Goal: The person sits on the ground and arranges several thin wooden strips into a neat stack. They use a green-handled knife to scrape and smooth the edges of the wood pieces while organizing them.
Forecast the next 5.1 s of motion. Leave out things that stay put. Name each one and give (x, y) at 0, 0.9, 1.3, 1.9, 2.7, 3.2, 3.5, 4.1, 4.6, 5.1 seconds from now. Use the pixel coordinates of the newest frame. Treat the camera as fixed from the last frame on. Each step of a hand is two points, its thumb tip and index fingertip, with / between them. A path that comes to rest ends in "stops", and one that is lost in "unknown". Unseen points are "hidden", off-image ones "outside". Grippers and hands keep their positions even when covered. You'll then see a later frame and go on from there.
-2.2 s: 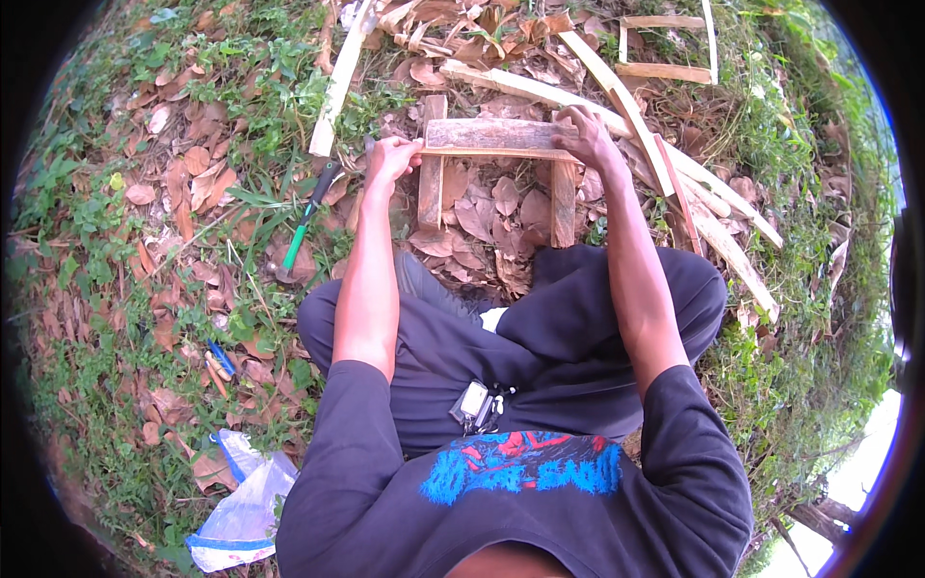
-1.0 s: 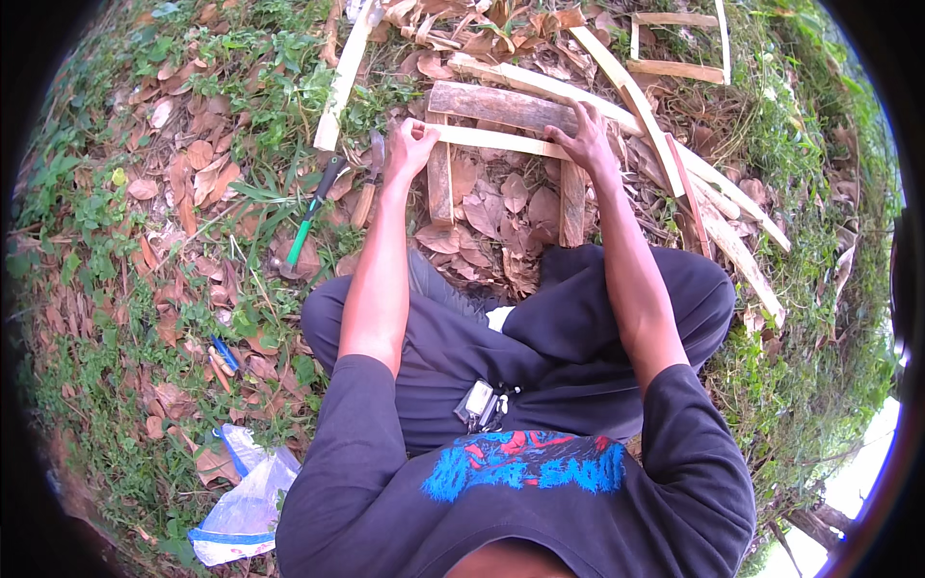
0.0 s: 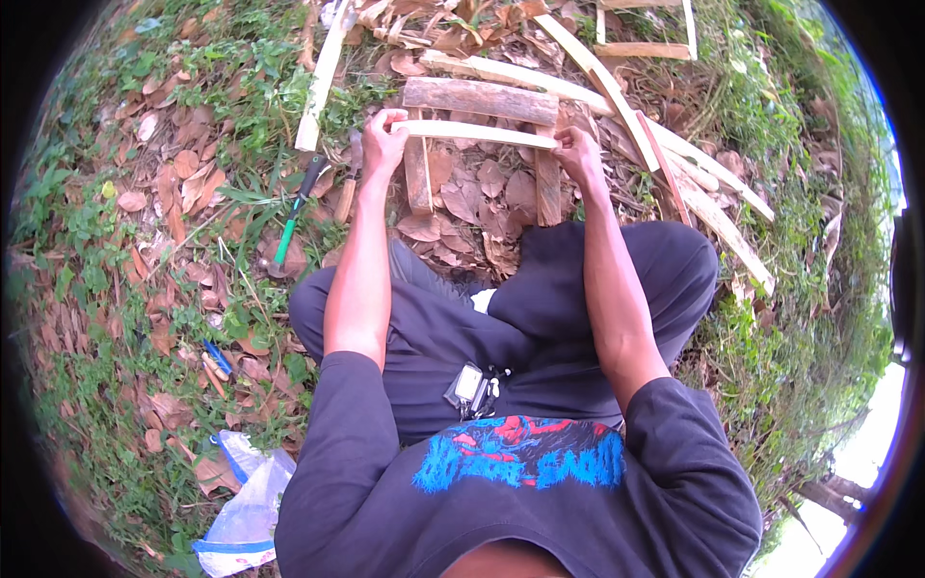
pale wooden strip: (481, 131) (485, 178) stops
short pale wooden strip: (632, 120) (610, 109) (597, 107) (483, 130) (484, 142) (484, 155) (486, 160) (486, 165) stops
reddish-edged wooden strip: (666, 169) (674, 214) (656, 185) (533, 123) (533, 136) (535, 143) (531, 151) (535, 156) (482, 143) (484, 137)
left hand: (402, 128)/(404, 115) (395, 145)/(397, 135) (400, 150)/(402, 145) (417, 130)/(412, 117) (425, 131)/(421, 123) (423, 145)/(419, 144) (427, 163)/(421, 152) (432, 174)/(421, 153) (437, 127)/(437, 118) (411, 136)/(409, 135)
right hand: (552, 149)/(558, 139) (623, 147)/(634, 140) (620, 129)/(625, 125) (544, 159)/(542, 125) (535, 157)/(528, 129) (550, 155)/(550, 145) (545, 181)/(541, 138) (548, 169)/(542, 147) (514, 144)/(518, 106) (556, 136)/(570, 129)

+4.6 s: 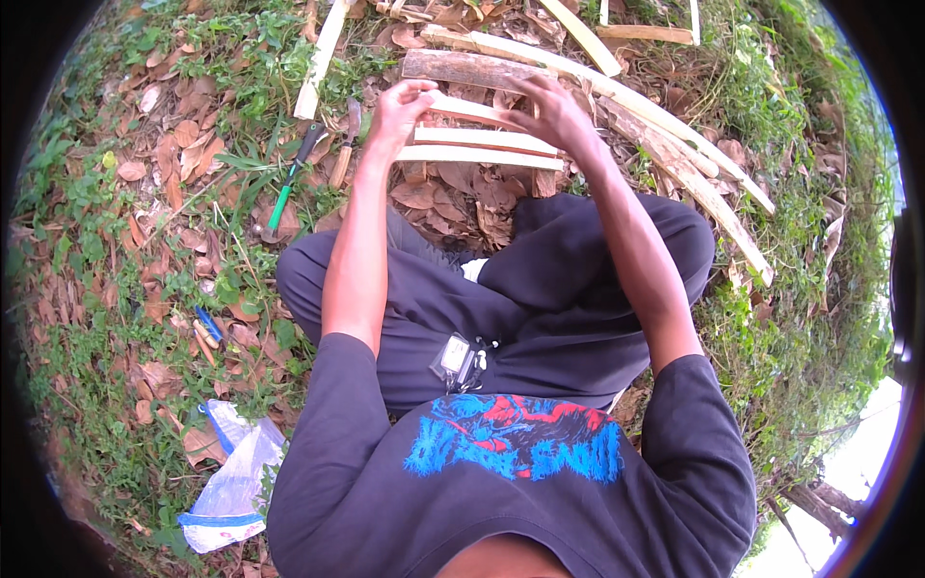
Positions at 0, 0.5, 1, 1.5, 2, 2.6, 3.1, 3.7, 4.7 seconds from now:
left hand: (434, 96)/(435, 89) (409, 106)/(407, 107) (408, 115)/(408, 112) (406, 121)/(405, 117) (422, 171)/(379, 155) (432, 168)/(383, 154) (416, 155)/(388, 144) (406, 118)/(381, 109) (430, 104)/(407, 90)
right hand: (511, 114)/(515, 78) (554, 112)/(570, 106) (560, 128)/(572, 133) (550, 140)/(566, 145) (535, 183)/(573, 149) (524, 176)/(558, 154) (540, 145)/(554, 145) (545, 123)/(569, 117) (527, 107)/(553, 101)

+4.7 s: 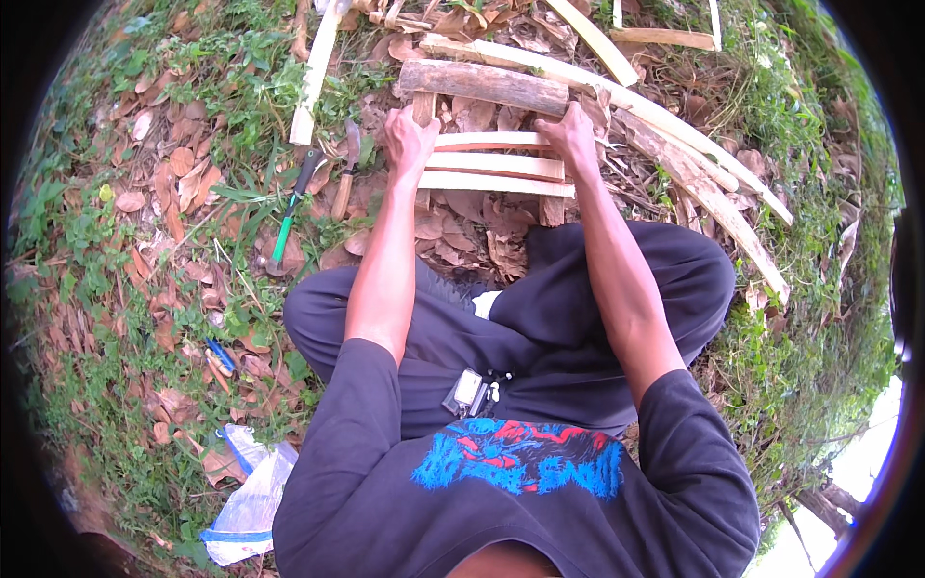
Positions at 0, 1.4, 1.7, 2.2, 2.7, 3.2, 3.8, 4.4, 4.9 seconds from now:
wide pale wooden strip: (597, 39) (597, 39) (597, 39) (587, 29) (608, 25) (480, 100) (488, 117) (488, 111) (489, 107)
left hand: (434, 122)/(409, 106) (424, 101)/(403, 91) (415, 99)/(390, 90) (395, 101)/(375, 93) (394, 95)/(389, 89) (406, 83)/(403, 76) (418, 111)/(409, 105) (411, 108)/(402, 102) (408, 136)/(400, 131)
right hand: (538, 122)/(566, 113) (562, 104)/(575, 80) (575, 99)/(587, 80) (604, 68)/(615, 53) (638, 69)/(650, 58) (562, 101)/(559, 85) (555, 124)/(574, 118) (555, 122)/(577, 121) (563, 135)/(578, 138)

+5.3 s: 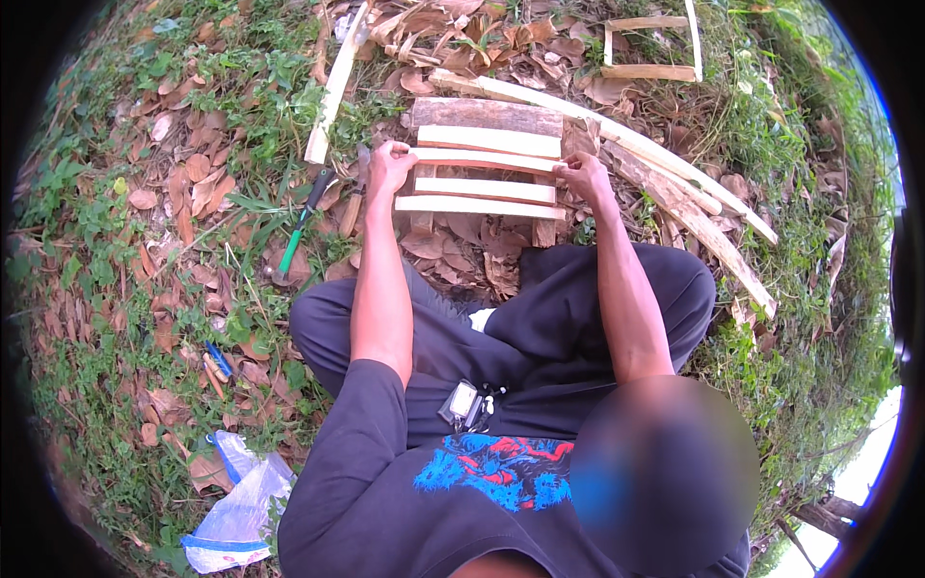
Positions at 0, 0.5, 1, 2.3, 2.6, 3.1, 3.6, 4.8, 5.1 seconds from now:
pale wooden strip: (480, 205) (480, 205) (480, 205) (476, 205) (487, 190) stops
short pale wooden strip: (484, 189) (484, 189) (484, 188) (488, 171) stops
narrow bark-covered wood slab: (682, 188) (682, 188) (682, 188) (682, 188) (682, 188) (682, 188) (657, 177) (485, 165) (474, 188)
left hand: (413, 157)/(406, 150) (407, 149)/(400, 146) (416, 187)/(411, 179) (397, 190)/(383, 179) (403, 191)/(395, 178) (392, 162)/(377, 155) (389, 168)/(379, 161) (399, 158)/(400, 143) (392, 169)/(389, 152)
right hand: (556, 166)/(567, 164) (562, 165)/(575, 165) (550, 196)/(560, 195) (551, 200)/(557, 199) (556, 193)/(559, 191) (671, 157)/(667, 161) (700, 204)/(699, 197) (575, 181)/(583, 164) (563, 196)/(579, 178)

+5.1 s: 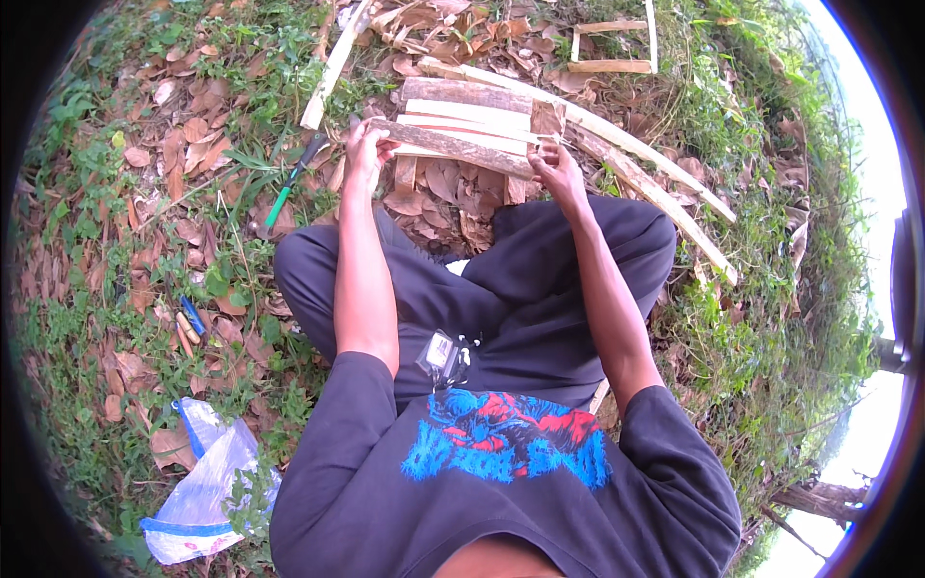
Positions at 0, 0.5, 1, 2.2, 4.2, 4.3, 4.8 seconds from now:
narrow bark-covered wood slab: (454, 149) (463, 174) (464, 169) (461, 168) stops
left hand: (382, 132)/(380, 120) (399, 164)/(382, 158) (397, 168)/(383, 159) (390, 159)/(381, 160) (400, 161)/(386, 162) (403, 169)/(383, 164) (411, 190)/(378, 166)
right hand: (532, 159)/(546, 147) (524, 179)/(536, 177) (531, 178)/(546, 175) (524, 172)/(541, 168) (438, 166)/(447, 137) (444, 171)/(443, 144) (461, 178)/(440, 157)

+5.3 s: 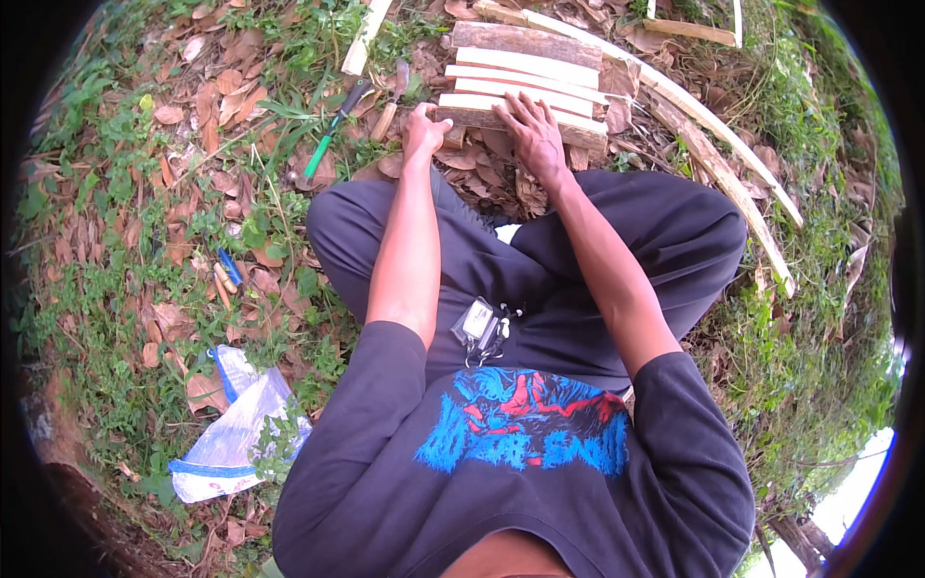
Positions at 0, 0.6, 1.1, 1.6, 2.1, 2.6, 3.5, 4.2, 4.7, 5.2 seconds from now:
black plastic bag: hidden hidden hidden hidden (353, 522) (353, 522) (353, 522) (368, 510) (246, 542) (240, 238)
left hand: (450, 122)/(434, 110) (452, 127)/(436, 112) (450, 128)/(437, 119) (439, 117)/(423, 98) (262, 313)/(258, 307) (273, 264)/(271, 261) (346, 522)/(354, 525) (385, 502)/(389, 505) (269, 518)/(266, 516) (246, 262)/(244, 256)
right hand: (514, 131)/(497, 105) (503, 129)/(496, 101) (496, 130)/(499, 107) (497, 126)/(502, 102) (504, 116)/(509, 91) (507, 120)/(511, 99) (551, 72)/(572, 62) (572, 74)/(588, 71) (575, 79)/(586, 74) (697, 114)/(701, 109)

